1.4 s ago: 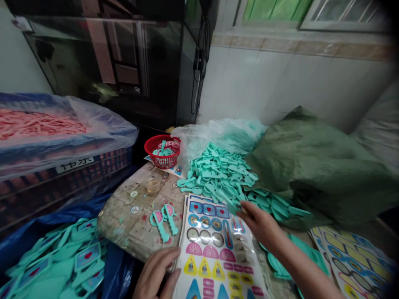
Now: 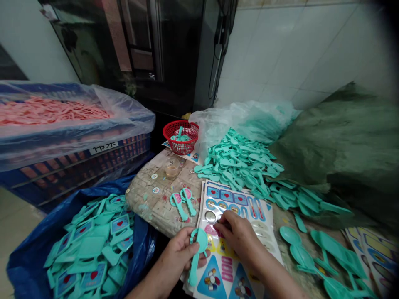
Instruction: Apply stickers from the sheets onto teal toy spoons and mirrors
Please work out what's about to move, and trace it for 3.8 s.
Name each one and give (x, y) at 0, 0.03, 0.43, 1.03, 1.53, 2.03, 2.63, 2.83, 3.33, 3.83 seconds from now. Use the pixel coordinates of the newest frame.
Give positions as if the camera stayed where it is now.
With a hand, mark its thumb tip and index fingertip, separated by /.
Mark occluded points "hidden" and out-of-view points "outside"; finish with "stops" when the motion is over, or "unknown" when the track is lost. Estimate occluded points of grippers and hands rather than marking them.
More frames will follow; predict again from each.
teal plastic toy with handle and rounded head: (197, 253) (197, 253) (199, 255) (198, 256) (213, 262) (216, 265) (218, 268) stops
pink semicircular sticker: (211, 230) (211, 230) (210, 229) (211, 235) (220, 249) (215, 249) (216, 251) stops
left hand: (203, 242)/(203, 236) (203, 242)/(203, 236) (204, 245)/(203, 238) (204, 244)/(203, 237) (211, 250)/(213, 238) (217, 259)/(215, 247) (218, 262)/(218, 251) (217, 261)/(218, 250) (217, 264)/(218, 253) (215, 263)/(216, 252)
right hand: (218, 223)/(221, 227) (218, 223)/(221, 227) (214, 222)/(217, 223) (218, 230)/(227, 237) (225, 244)/(232, 258) (221, 247)/(228, 257) stops

